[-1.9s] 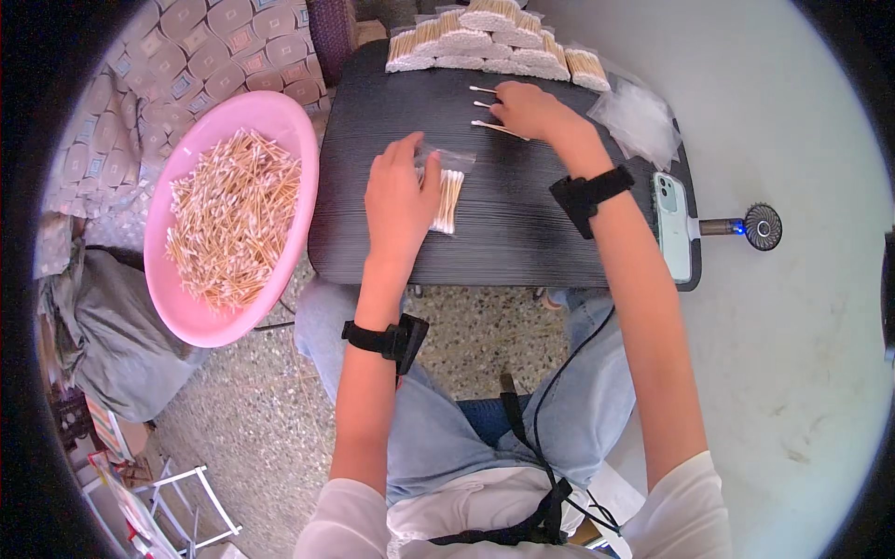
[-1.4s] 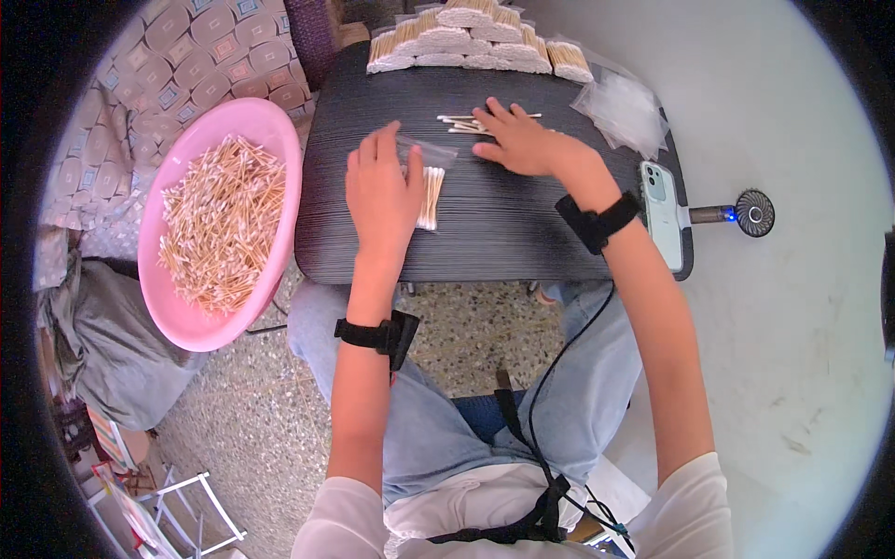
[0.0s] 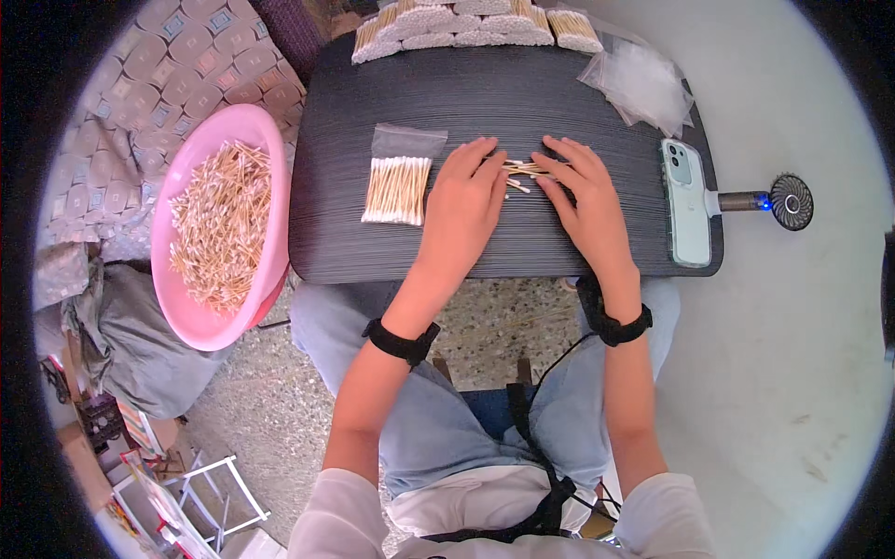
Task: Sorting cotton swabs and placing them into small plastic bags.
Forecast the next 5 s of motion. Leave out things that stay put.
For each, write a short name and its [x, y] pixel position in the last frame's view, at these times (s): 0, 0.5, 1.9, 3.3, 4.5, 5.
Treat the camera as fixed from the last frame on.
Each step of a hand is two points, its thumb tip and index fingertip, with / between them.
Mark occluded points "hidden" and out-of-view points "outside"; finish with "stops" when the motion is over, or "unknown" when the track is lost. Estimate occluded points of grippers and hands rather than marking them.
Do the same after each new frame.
small bunch of wooden cotton swabs: [517, 170] [521, 170] [541, 167] [530, 177] stops
left hand: [502, 175]/[502, 153] [504, 166]/[505, 155] [520, 173]/[522, 146] [470, 199]/[497, 150] [515, 222]/[512, 194] [505, 206]/[508, 192]
right hand: [541, 182]/[536, 157] [541, 167]/[541, 160] [569, 157]/[564, 140] [612, 209]/[607, 193] [555, 209]/[554, 193] [594, 213]/[592, 200]

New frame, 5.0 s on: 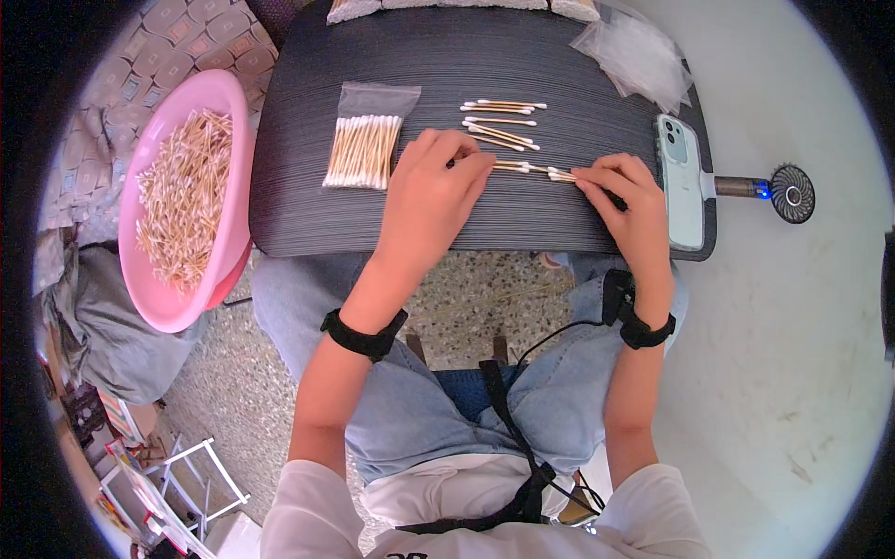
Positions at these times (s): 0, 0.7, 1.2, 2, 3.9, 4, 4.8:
left hand: [486, 173]/[490, 158] [490, 185]/[507, 160] [511, 213]/[523, 191] [505, 213]/[513, 187] [492, 149]/[496, 100] [493, 147]/[496, 101] [481, 107]/[489, 78]
right hand: [583, 186]/[582, 172] [543, 192]/[539, 173] [543, 201]/[543, 184] [548, 189]/[549, 172] [538, 143]/[546, 95] [536, 143]/[542, 97] [550, 136]/[543, 122]

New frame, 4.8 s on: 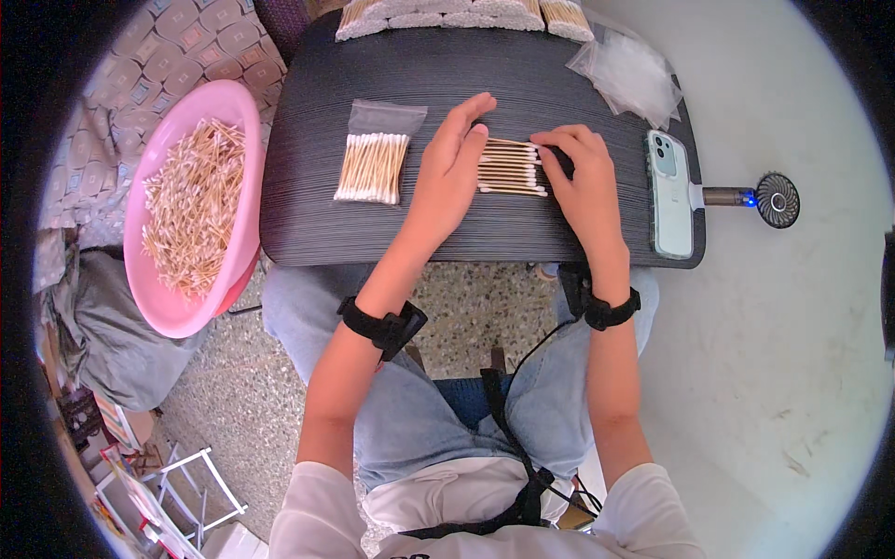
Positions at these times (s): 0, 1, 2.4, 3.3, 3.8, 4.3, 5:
left hand: [482, 127]/[489, 99] [485, 113]/[501, 88] [482, 115]/[478, 89] [503, 182]/[506, 140] [501, 178]/[505, 139] [492, 190]/[506, 152] [493, 184]/[493, 174]
right hand: [545, 153]/[539, 140] [538, 135]/[522, 116] [543, 135]/[539, 100] [521, 189]/[521, 143] [529, 183]/[525, 140] [531, 186]/[522, 158] [527, 187]/[525, 173]

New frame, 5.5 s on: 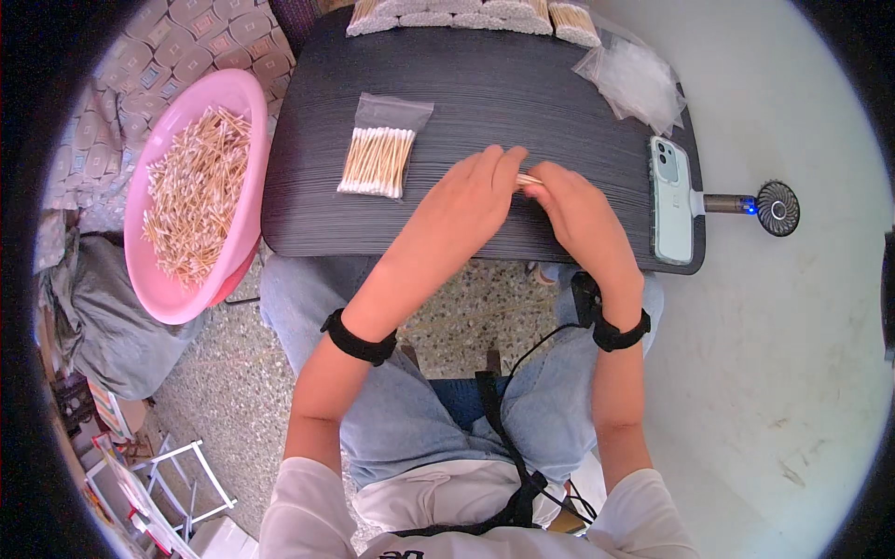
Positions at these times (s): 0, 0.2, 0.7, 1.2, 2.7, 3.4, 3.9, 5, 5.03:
small clear zip bag of cotton swabs: [382, 148] [382, 148] [395, 146] [466, 141] [478, 159] [493, 164] stops
small bunch of wooden cotton swabs: [527, 180] [543, 157] [548, 151] [550, 153] [525, 173] [516, 163] [513, 165] hidden hidden
left hand: [504, 193]/[515, 152] [491, 162]/[469, 104] [434, 154]/[425, 108] [492, 183]/[493, 167] [508, 199]/[509, 175] [478, 160]/[495, 131] [497, 179]/[513, 144] stops
right hand: [524, 190]/[536, 185] [552, 167]/[557, 174] [560, 158]/[560, 173] [559, 160]/[559, 175] [533, 182]/[524, 207] [529, 179]/[524, 197] [525, 165]/[527, 183] [543, 164]/[542, 165] [543, 165]/[543, 164]

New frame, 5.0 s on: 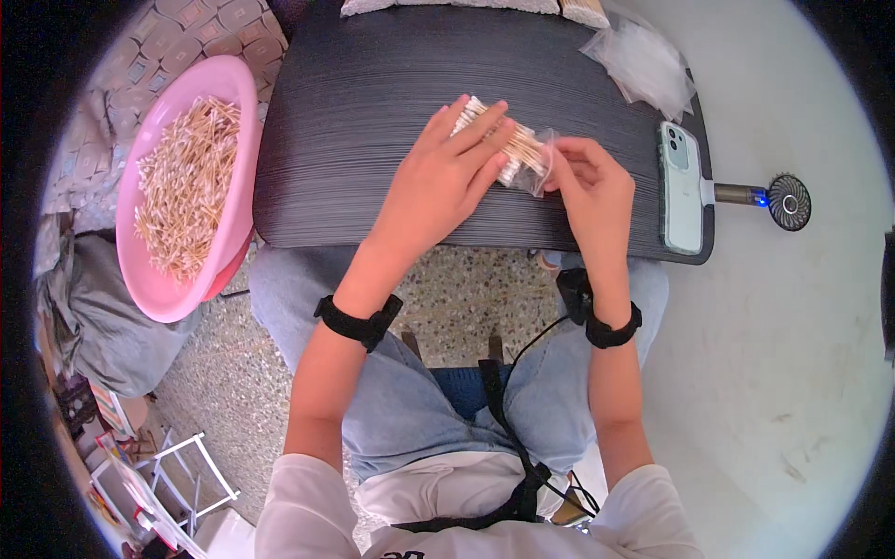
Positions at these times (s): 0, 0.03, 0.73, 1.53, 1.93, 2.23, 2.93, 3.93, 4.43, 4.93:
small clear zip bag of cotton swabs: [498, 145] [498, 145] [506, 145] [503, 146] [500, 142] [503, 145] [513, 144] [506, 164] [506, 159] [511, 167]
left hand: [498, 159]/[512, 125] [498, 159]/[513, 125] [501, 159]/[514, 121] [500, 159]/[513, 122] [499, 158]/[513, 119] [500, 159]/[513, 124] [510, 164]/[498, 124] [497, 143]/[516, 125] [488, 127]/[514, 118] [498, 145]/[526, 120]
right hand: [549, 147]/[548, 148] [550, 147]/[549, 147] [581, 167]/[575, 174] [540, 167]/[551, 152] [544, 151]/[542, 139] [539, 145]/[540, 124] [600, 127]/[576, 81] [509, 140]/[512, 103] [518, 137]/[515, 102] [525, 136]/[511, 104]

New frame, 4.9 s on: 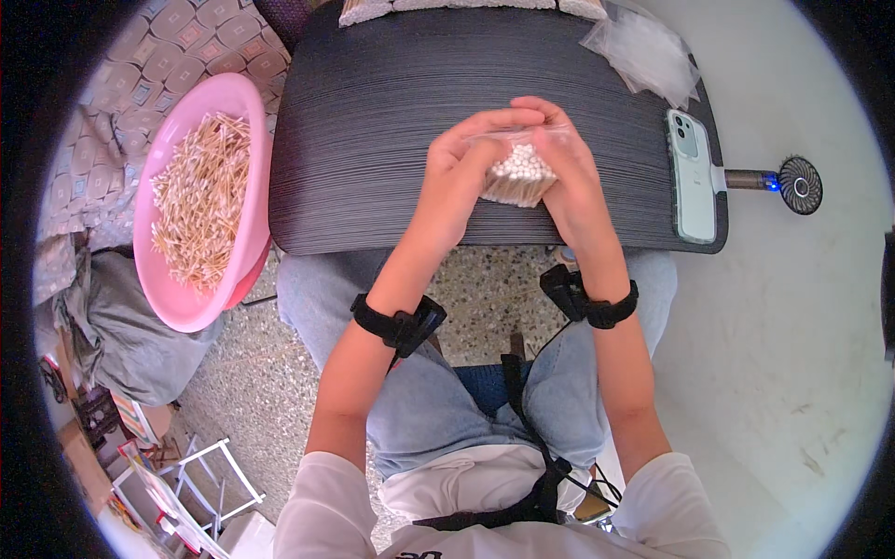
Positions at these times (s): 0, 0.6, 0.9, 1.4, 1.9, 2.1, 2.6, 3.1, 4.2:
small clear zip bag of cotton swabs: [520, 165] [503, 135] [521, 119] [522, 134] [522, 142] [515, 141] [527, 141] [527, 149] [511, 170]
left hand: [506, 145]/[532, 118] [458, 90]/[480, 75] [510, 125]/[507, 106] [512, 131]/[513, 108] [532, 148]/[527, 115] [518, 149]/[515, 114] [519, 141]/[520, 120] [510, 129]/[524, 113] [492, 113]/[504, 140]
right hand: [531, 134]/[516, 103] [513, 141]/[506, 118] [541, 123]/[535, 105] [543, 129]/[539, 111] [544, 128]/[542, 111] [523, 142]/[528, 116] [536, 142]/[539, 125] [543, 128]/[542, 107] [545, 124]/[531, 134]

